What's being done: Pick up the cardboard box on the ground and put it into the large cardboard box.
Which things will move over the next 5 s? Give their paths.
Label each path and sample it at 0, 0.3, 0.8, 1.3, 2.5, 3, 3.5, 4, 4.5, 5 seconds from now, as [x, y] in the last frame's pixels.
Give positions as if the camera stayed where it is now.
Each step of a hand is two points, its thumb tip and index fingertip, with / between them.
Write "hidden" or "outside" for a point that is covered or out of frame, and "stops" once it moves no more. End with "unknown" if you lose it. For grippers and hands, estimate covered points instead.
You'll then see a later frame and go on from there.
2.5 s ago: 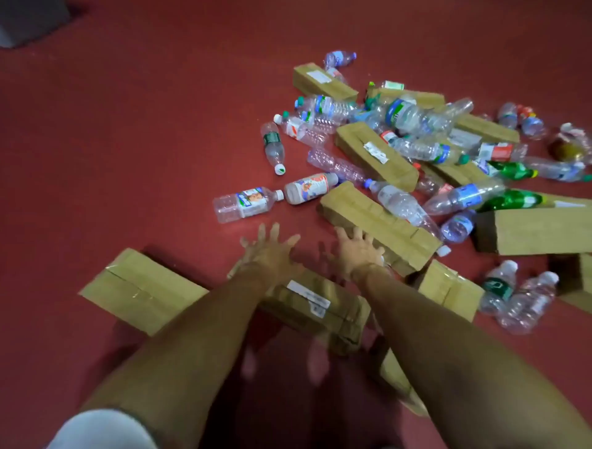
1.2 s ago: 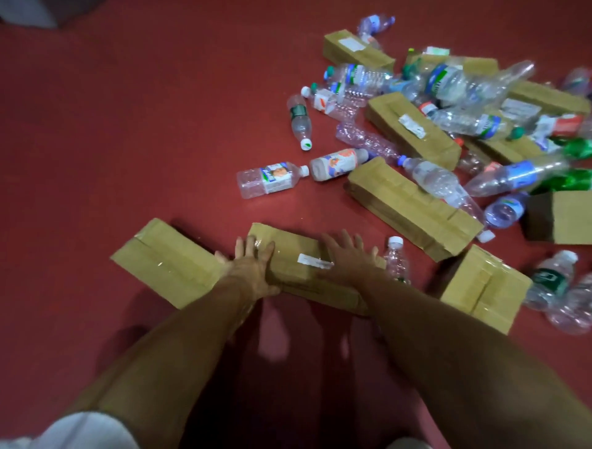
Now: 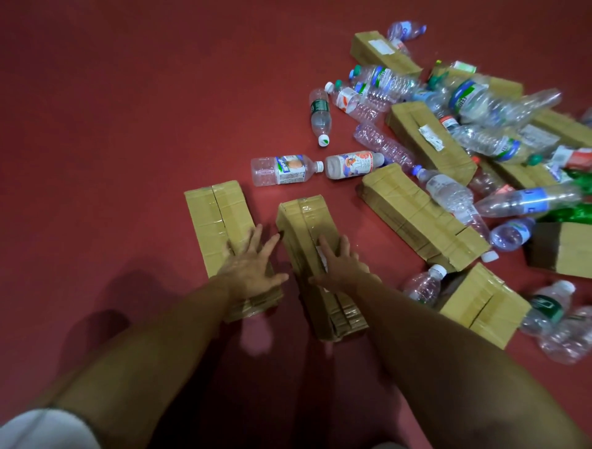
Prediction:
long taped cardboard box: [231, 248] [232, 249] [244, 252] [245, 252] [238, 251] [192, 157] hidden hidden hidden hidden
cardboard box with white label: [321, 266] [321, 266] [317, 269] [316, 272] [316, 261] [291, 170] hidden hidden hidden hidden
left hand: [288, 275]/[276, 231] [280, 270]/[257, 231] [273, 290]/[267, 235] [274, 270]/[261, 233] [270, 271]/[257, 228] [233, 183]/[213, 134] unknown
right hand: [309, 280]/[322, 236] [309, 284]/[312, 243] [305, 282]/[312, 246] [298, 284]/[307, 242] [305, 277]/[314, 233] [275, 196]/[288, 144] unknown

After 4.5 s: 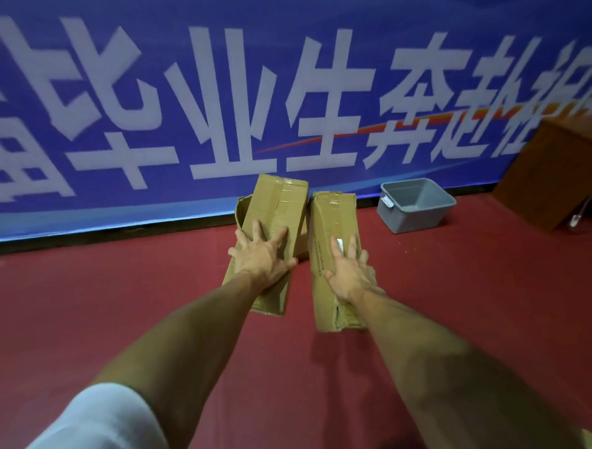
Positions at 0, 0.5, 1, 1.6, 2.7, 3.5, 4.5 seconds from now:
long taped cardboard box: [268, 243] [276, 178] [275, 146] [263, 128] [270, 201] [274, 226] [276, 234]
cardboard box with white label: [338, 260] [327, 182] [315, 142] [296, 128] [291, 200] [292, 225] [293, 236]
left hand: [296, 259]/[285, 227] [299, 186]/[287, 168] [294, 149]/[281, 136] [279, 131]/[269, 120] [281, 203]/[274, 195] [283, 227]/[277, 221] [280, 243]/[278, 230]
right hand: [327, 268]/[335, 233] [319, 188]/[323, 165] [309, 147]/[310, 129] [291, 133]/[293, 120] [287, 202]/[288, 193] [288, 226]/[290, 217] [289, 239]/[291, 228]

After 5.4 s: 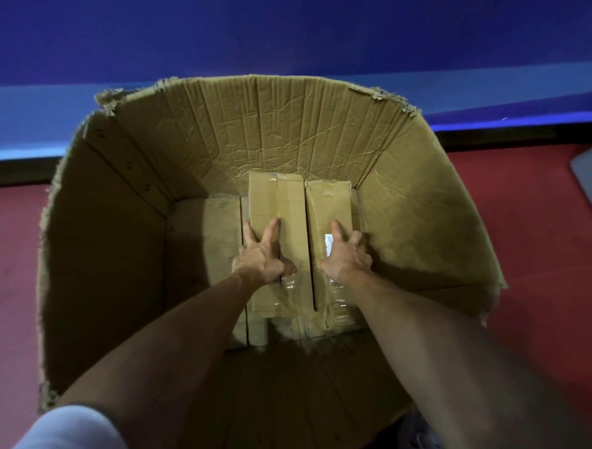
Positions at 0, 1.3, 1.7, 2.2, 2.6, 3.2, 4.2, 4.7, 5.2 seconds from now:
left hand: [294, 272]/[275, 215] [293, 256]/[274, 212] [297, 196]/[270, 145] unknown
right hand: [321, 263]/[336, 218] [322, 249]/[342, 204] [331, 180]/[337, 132] unknown

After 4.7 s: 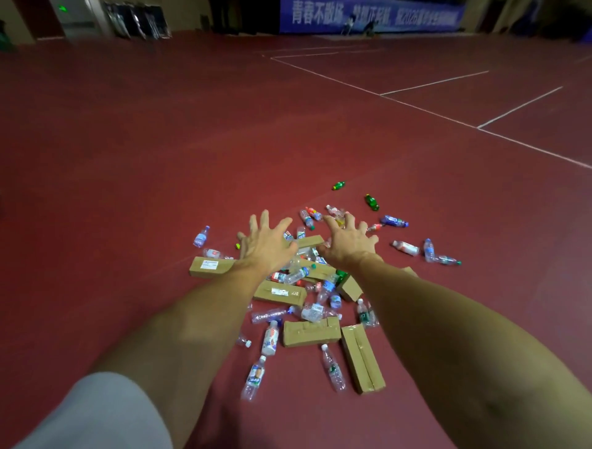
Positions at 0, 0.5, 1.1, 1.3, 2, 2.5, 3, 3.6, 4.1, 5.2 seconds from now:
cardboard box with loose flap: [312, 331] [312, 331] [312, 331] [312, 331] [312, 331] [312, 331] [312, 331] [309, 331] [314, 337] [320, 346]
left hand: [294, 241]/[288, 216] [361, 226]/[349, 207] [351, 202]/[342, 182] [350, 209]/[342, 192] [325, 291]/[320, 278] [328, 332]/[324, 315] [330, 342]/[325, 322] [317, 344]/[311, 323] [319, 349]/[311, 326] [326, 358]/[315, 338]
right hand: [317, 244]/[326, 215] [383, 225]/[384, 201] [373, 206]/[372, 184] [365, 213]/[363, 191] [333, 288]/[331, 271] [336, 328]/[336, 310] [339, 339]/[339, 317] [331, 341]/[325, 318] [336, 343]/[327, 320] [346, 349]/[357, 326]

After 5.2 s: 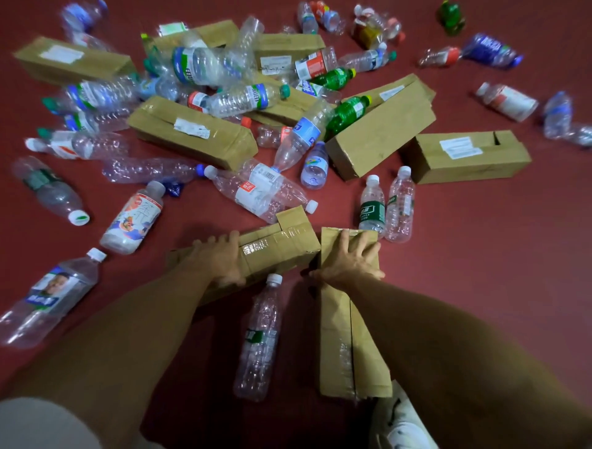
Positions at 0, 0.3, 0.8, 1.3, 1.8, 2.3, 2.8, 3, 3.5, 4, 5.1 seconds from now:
cardboard box with loose flap: [245, 256] [246, 255] [220, 234] [169, 235] [187, 245] [198, 238] [194, 240] [183, 240] [184, 240] [181, 239] [95, 76]
wide cardboard box with taped seam: [353, 313] [354, 313] [326, 262] [266, 239] [263, 241] [264, 243] [261, 240] [262, 239] [270, 238] [274, 236] [224, 34]
left hand: [246, 285]/[236, 236] [245, 281]/[244, 226] [221, 258]/[206, 199] [186, 243]/[147, 197] [215, 254]/[166, 215] [224, 259]/[183, 203] [219, 264]/[196, 213] [209, 259]/[182, 213] [212, 260]/[183, 216] [210, 259]/[181, 213] [147, 113]/[104, 42]
right hand: [305, 275]/[347, 230] [309, 276]/[358, 228] [288, 226]/[326, 187] [226, 210]/[262, 167] [226, 228]/[265, 180] [249, 235]/[270, 188] [232, 238]/[260, 196] [228, 244]/[260, 198] [243, 240]/[258, 199] [242, 247]/[261, 198] [190, 97]/[206, 28]

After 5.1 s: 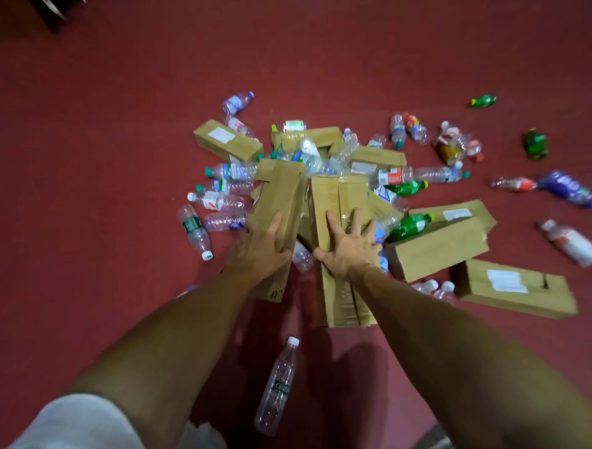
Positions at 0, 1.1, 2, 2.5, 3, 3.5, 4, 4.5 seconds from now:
cardboard box with loose flap: [272, 229] hidden hidden hidden hidden hidden outside outside
wide cardboard box with taped seam: [344, 250] hidden hidden hidden hidden hidden outside outside

